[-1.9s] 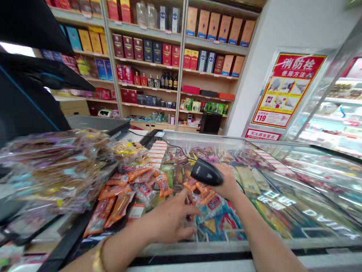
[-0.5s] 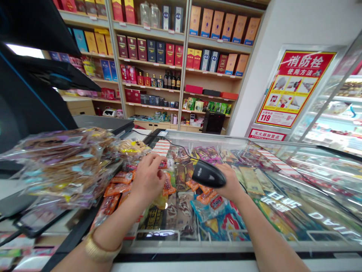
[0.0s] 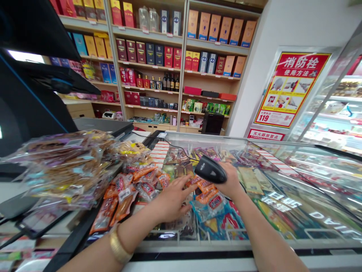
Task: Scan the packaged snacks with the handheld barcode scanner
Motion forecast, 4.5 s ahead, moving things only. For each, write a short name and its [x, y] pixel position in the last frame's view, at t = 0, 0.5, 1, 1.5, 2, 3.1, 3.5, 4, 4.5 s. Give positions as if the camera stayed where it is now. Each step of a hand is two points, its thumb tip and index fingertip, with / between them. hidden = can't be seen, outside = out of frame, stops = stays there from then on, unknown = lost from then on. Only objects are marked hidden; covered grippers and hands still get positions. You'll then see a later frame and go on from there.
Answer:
black handheld barcode scanner: [210, 171] [209, 172] [205, 177] [208, 174] [211, 170] [206, 175] [207, 174] [213, 166] [213, 167]
small orange snack packet: [193, 182] [189, 189] [177, 171] [164, 160] hidden hidden hidden hidden hidden
small orange snack packet: [204, 186] [204, 186] [204, 186] [204, 186] [204, 186] [180, 170] [172, 163] hidden hidden
clear pink sausage packet: [207, 196] [207, 196] [207, 196] [207, 196] [207, 196] [207, 196] [207, 196] [207, 196] [201, 191]
small red and clear snack packet: [215, 202] [215, 202] [215, 202] [215, 202] [215, 202] [215, 202] [215, 202] [215, 202] [205, 197]
left hand: [188, 205]/[198, 186] [185, 196]/[186, 194] [169, 175]/[175, 170] [158, 168]/[162, 159] [185, 194]/[195, 180] [167, 175]/[177, 167] [162, 171]/[168, 163] [199, 206]/[208, 187] [198, 208]/[201, 210]
right hand: [209, 176]/[211, 173] [206, 178]/[211, 175] [205, 181]/[207, 179] [207, 178]/[209, 176] [209, 175]/[211, 171] [204, 181]/[206, 176] [205, 179]/[207, 175] [213, 172]/[215, 169] [213, 172]/[215, 171]

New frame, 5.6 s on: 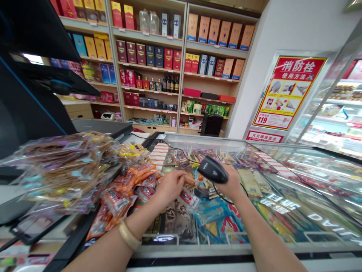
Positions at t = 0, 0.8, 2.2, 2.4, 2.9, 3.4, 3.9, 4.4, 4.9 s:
black handheld barcode scanner: [213, 171] [212, 176] [207, 176] [209, 175] [218, 166] [216, 165] [211, 168] [207, 176] [209, 176]
clear pink sausage packet: [189, 181] [180, 176] [150, 220] stops
small red and clear snack packet: [188, 198] [188, 198] [179, 169] [179, 169] [163, 159] hidden hidden hidden hidden
small red and clear snack packet: hidden hidden hidden hidden hidden [201, 175] [180, 169] [176, 171] [136, 158]
left hand: [185, 178]/[189, 181] [182, 168]/[183, 172] [181, 174]/[180, 168] [181, 173]/[181, 169] [172, 164]/[177, 154] [206, 192]/[208, 182] [179, 175]/[181, 166] [174, 177]/[177, 164] [138, 158]/[138, 154]
right hand: [214, 176]/[213, 172] [209, 182]/[207, 173] [206, 182]/[208, 177] [206, 182]/[208, 176] [217, 173]/[219, 168] [218, 173]/[218, 171] [211, 173]/[213, 171] [206, 182]/[208, 178] [207, 182]/[206, 172]

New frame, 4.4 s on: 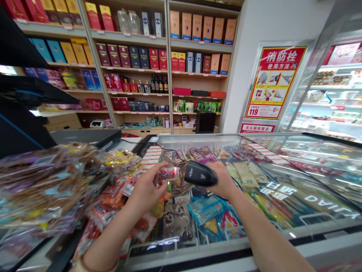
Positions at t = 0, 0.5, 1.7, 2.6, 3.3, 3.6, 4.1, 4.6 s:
small red and clear snack packet: [169, 174] [125, 166] hidden hidden [127, 176] stops
small orange snack packet: hidden [163, 195] [163, 195] [166, 193] [162, 170] [164, 172] [165, 173] [166, 175]
left hand: [165, 180]/[168, 166] [124, 165]/[125, 161] [160, 180]/[167, 176] [169, 197]/[167, 191] [164, 173]/[169, 166] [166, 173]/[171, 170] [165, 178]/[167, 170] [166, 180]/[168, 174]
right hand: [200, 181]/[202, 177] [201, 181]/[200, 171] [204, 179]/[202, 175] [205, 177]/[204, 175] [206, 177]/[204, 173] [206, 177]/[205, 170] [200, 181]/[202, 177] [203, 179]/[202, 175]

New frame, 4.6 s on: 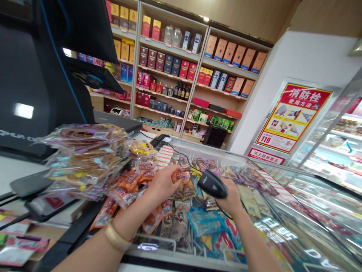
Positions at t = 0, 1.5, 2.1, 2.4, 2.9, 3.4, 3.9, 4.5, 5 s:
small orange snack packet: [180, 175] [203, 202] stops
small red and clear snack packet: hidden [166, 171] [176, 168] [179, 169] [196, 187] stops
small orange snack packet: [166, 207] [166, 207] [166, 207] [166, 207] [166, 207] [166, 199] [180, 184] [179, 180] [188, 184]
left hand: [179, 180]/[182, 175] [167, 162]/[163, 167] [182, 175]/[176, 167] [184, 177]/[178, 169] [187, 193]/[193, 185] [162, 206]/[170, 203] [178, 187]/[181, 185] [183, 181]/[180, 176] [186, 186]/[187, 179]
right hand: [212, 189]/[212, 186] [217, 187]/[217, 185] [209, 192]/[207, 186] [208, 193]/[206, 188] [216, 188]/[214, 182] [218, 189]/[215, 183] [215, 189]/[215, 184] [205, 195]/[206, 188] [214, 190]/[212, 184]

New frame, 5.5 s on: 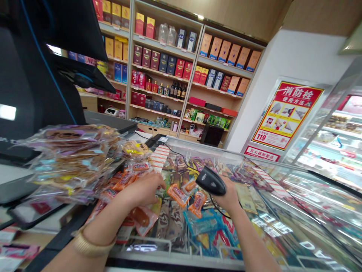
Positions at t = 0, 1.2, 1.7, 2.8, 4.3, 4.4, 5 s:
black handheld barcode scanner: [211, 182] [205, 186] [203, 187] [210, 183] [204, 187] [204, 186] [211, 183]
clear pink sausage packet: [142, 218] [142, 218] [142, 218] hidden [174, 178] [174, 177] [185, 220]
small red and clear snack packet: [158, 189] [172, 177] [172, 177] [183, 193] stops
left hand: [153, 197]/[166, 192] [172, 182]/[173, 175] [175, 181]/[175, 176] unknown
right hand: [211, 187]/[209, 182] [204, 192]/[205, 188] [204, 193]/[204, 189] [208, 187]/[209, 184] [203, 193]/[203, 188] [203, 193]/[203, 188] [211, 188]/[210, 182]

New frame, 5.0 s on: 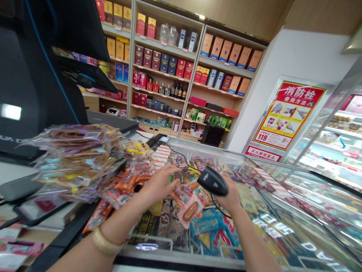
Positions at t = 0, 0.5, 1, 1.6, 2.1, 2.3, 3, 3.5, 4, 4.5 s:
small red and clear snack packet: [143, 165] [145, 166] [163, 168] [177, 174] [196, 210] stops
small red and clear snack packet: hidden [160, 182] [160, 182] [160, 181] [161, 180] [161, 180] [167, 169] [175, 169] [178, 174] [188, 194]
left hand: [177, 179]/[182, 172] [147, 172]/[153, 169] [160, 172]/[167, 162] [175, 178]/[179, 168] [158, 187]/[174, 176] [152, 190]/[165, 186] [169, 171]/[171, 169] [174, 175]/[176, 169] [176, 179]/[177, 172] [178, 187]/[187, 176]

